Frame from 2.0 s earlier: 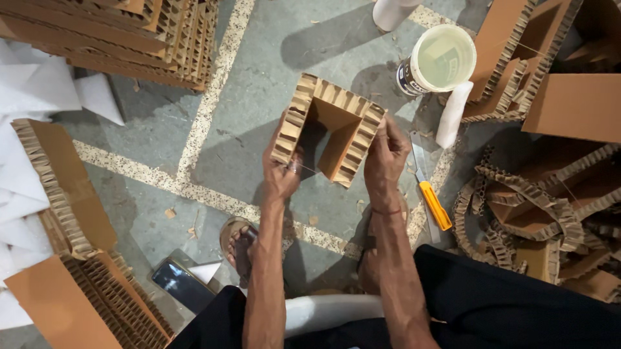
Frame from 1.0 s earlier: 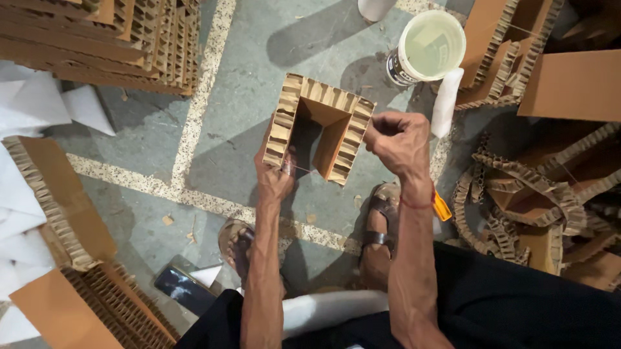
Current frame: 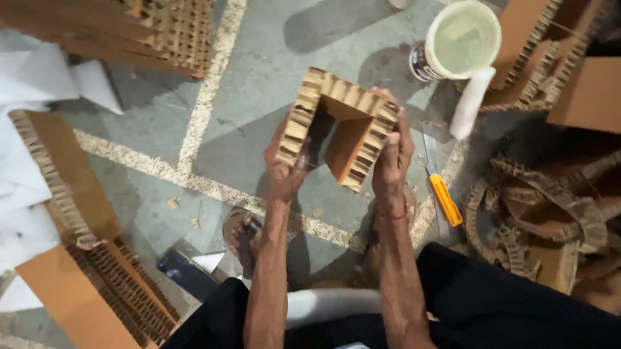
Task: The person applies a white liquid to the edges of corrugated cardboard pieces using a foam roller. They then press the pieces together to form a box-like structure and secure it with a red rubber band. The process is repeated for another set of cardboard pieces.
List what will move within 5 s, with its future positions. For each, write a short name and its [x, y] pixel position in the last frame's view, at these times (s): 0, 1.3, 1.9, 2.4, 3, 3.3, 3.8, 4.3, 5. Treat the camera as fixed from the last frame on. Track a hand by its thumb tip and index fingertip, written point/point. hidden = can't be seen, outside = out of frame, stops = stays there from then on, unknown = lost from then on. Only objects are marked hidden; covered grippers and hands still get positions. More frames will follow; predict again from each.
U-shaped honeycomb cardboard channel with rubber band: [339, 126] [355, 133] [354, 118] [321, 118] [320, 109] stops
left hand: [307, 143]/[293, 118] [292, 158]/[290, 143] [302, 158]/[297, 133] [312, 148]/[280, 129] [306, 129]/[291, 96] stops
right hand: [394, 136]/[388, 103] [372, 161]/[365, 155] [354, 178]/[366, 140] [353, 141]/[353, 120] [333, 122]/[351, 86] [333, 121]/[352, 84] [330, 121]/[352, 85] stops

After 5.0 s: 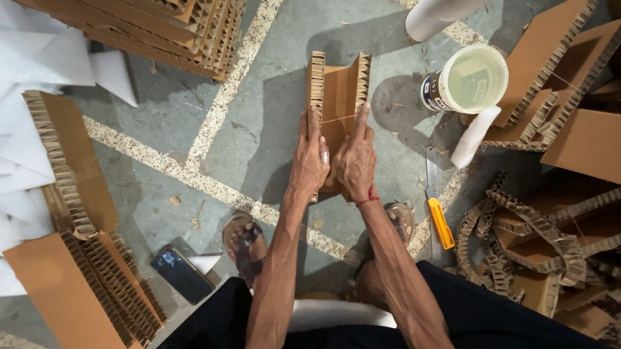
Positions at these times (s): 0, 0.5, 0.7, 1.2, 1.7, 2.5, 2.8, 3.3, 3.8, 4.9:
U-shaped honeycomb cardboard channel with rubber band: [338, 122] [336, 122] [336, 122] [336, 126] [337, 127] [338, 127] [337, 127] [337, 125] [335, 123] outside
left hand: [322, 139]/[313, 107] [321, 137]/[312, 107] [322, 137]/[313, 106] [321, 139]/[312, 108] [323, 136]/[316, 106] [324, 136]/[317, 105] [322, 136]/[308, 104] [322, 133]/[307, 102] [322, 133]/[307, 102] [275, 133]/[272, 120]
right hand: [345, 136]/[371, 105] [346, 161]/[372, 135] [348, 158]/[367, 133] [351, 142]/[373, 117] [354, 135]/[370, 125] [354, 135]/[366, 123] [354, 135]/[366, 122] [346, 149]/[360, 139] [343, 158]/[366, 139] outside

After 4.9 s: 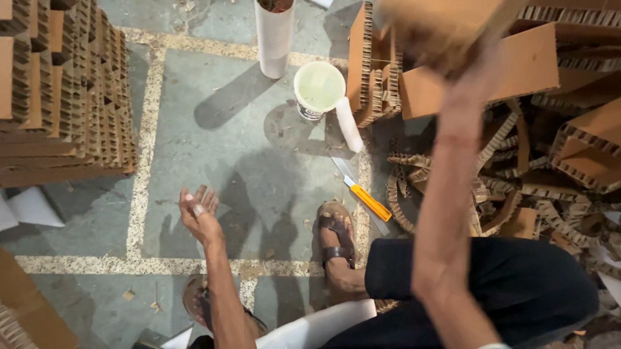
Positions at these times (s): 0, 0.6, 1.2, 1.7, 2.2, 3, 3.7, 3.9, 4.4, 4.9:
flat cardboard panel with two grooves: hidden outside outside outside [153, 133] [244, 177] [240, 175] [240, 175] [245, 175] [247, 176]
white foam applicator strip: [348, 124] [348, 124] [348, 124] [348, 124] [348, 124] [348, 124] [348, 124] [350, 127] [344, 86] [326, 75]
right hand: [487, 34]/[480, 20] [326, 129]/[319, 126] [231, 129]/[228, 128] [233, 191]/[229, 185] [271, 176]/[244, 159] [282, 196]/[279, 192] [334, 161]/[333, 165] [379, 134]/[361, 134] [349, 96]/[360, 87] [332, 91]/[341, 84]

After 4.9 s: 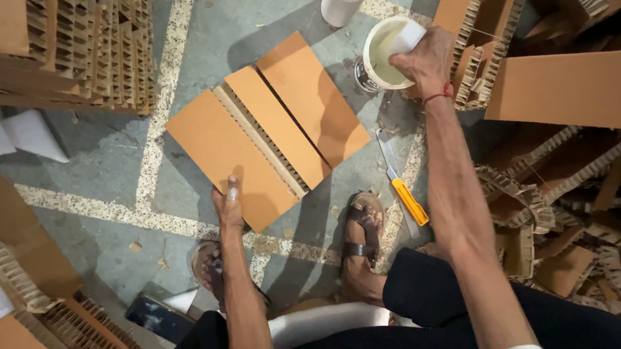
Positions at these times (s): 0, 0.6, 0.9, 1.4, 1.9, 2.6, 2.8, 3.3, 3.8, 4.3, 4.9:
white foam applicator strip: [409, 39] [460, 35] [450, 59] [441, 66] [415, 91] [274, 190] [271, 194] [259, 195] [232, 143] [237, 163] [260, 197]
left hand: [233, 177]/[230, 166] [224, 165]/[223, 169] [219, 161]/[227, 176] [216, 158]/[231, 167] [218, 157]/[232, 165] [210, 151]/[227, 152] [207, 151]/[225, 152] [209, 152]/[229, 155] [216, 151]/[236, 154] stops
right hand: [398, 53]/[412, 46] [464, 33]/[463, 36] [449, 54]/[446, 58] [444, 59]/[444, 63] [430, 82]/[424, 89] [318, 190]/[327, 177] [314, 198]/[327, 186] [311, 184]/[316, 182] [277, 128]/[284, 126] [293, 163]/[297, 145] [324, 207]/[327, 171]

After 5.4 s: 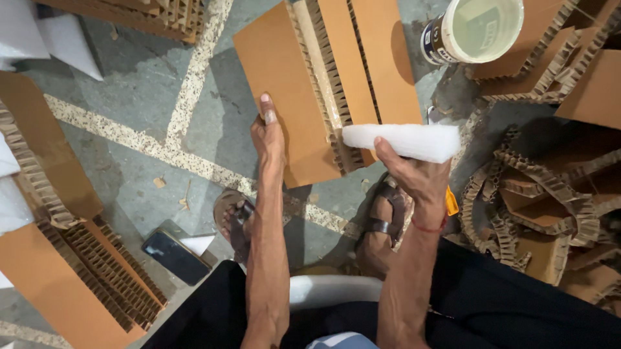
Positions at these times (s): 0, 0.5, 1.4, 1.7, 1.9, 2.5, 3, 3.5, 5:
flat cardboard panel with two grooves: [330, 85] [329, 90] [335, 98] [335, 96] [338, 98] [346, 102] [352, 105] [353, 106] [349, 109]
white foam applicator strip: [402, 141] [404, 156] [379, 80] [387, 102] [388, 26] [403, 78] [400, 80] [402, 84] [409, 128]
left hand: [267, 98]/[281, 104] [267, 100]/[281, 104] [275, 105]/[285, 115] [276, 106]/[287, 123] [277, 107]/[286, 114] [283, 111]/[292, 117] [289, 110]/[293, 113] [289, 111]/[296, 115] [292, 114]/[299, 116]
right hand: [377, 141]/[390, 130] [382, 173]/[393, 148] [357, 90]/[368, 75] [372, 112]/[380, 95] [369, 32]/[368, 29] [383, 85]/[392, 74] [376, 84]/[384, 76] [385, 95]/[395, 76] [382, 136]/[391, 119]

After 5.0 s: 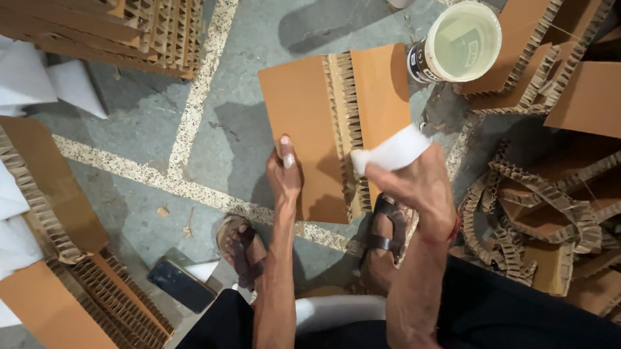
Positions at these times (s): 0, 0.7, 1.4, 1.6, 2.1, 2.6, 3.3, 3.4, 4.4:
flat cardboard panel with two grooves: [340, 133] [344, 132] [343, 130] [341, 128] [322, 116] [314, 110] [303, 112] [303, 112] [303, 122]
white foam applicator strip: [392, 152] [401, 183] [392, 172] [409, 121] [395, 188] [384, 182] [483, 137] [496, 120] [525, 23]
left hand: [285, 140]/[294, 140] [286, 137]/[296, 139] [285, 136]/[292, 136] [285, 134]/[296, 139] [263, 124]/[281, 125] [253, 123]/[272, 125] [270, 122]/[230, 109] [279, 114]/[244, 93] [296, 90]/[267, 51]
right hand: [367, 161]/[375, 144] [389, 200]/[387, 156] [376, 179]/[381, 146] [374, 131]/[382, 122] [383, 204]/[383, 176] [381, 202]/[375, 175] [444, 138]/[479, 128] [460, 125]/[507, 112] [513, 33]/[530, 17]

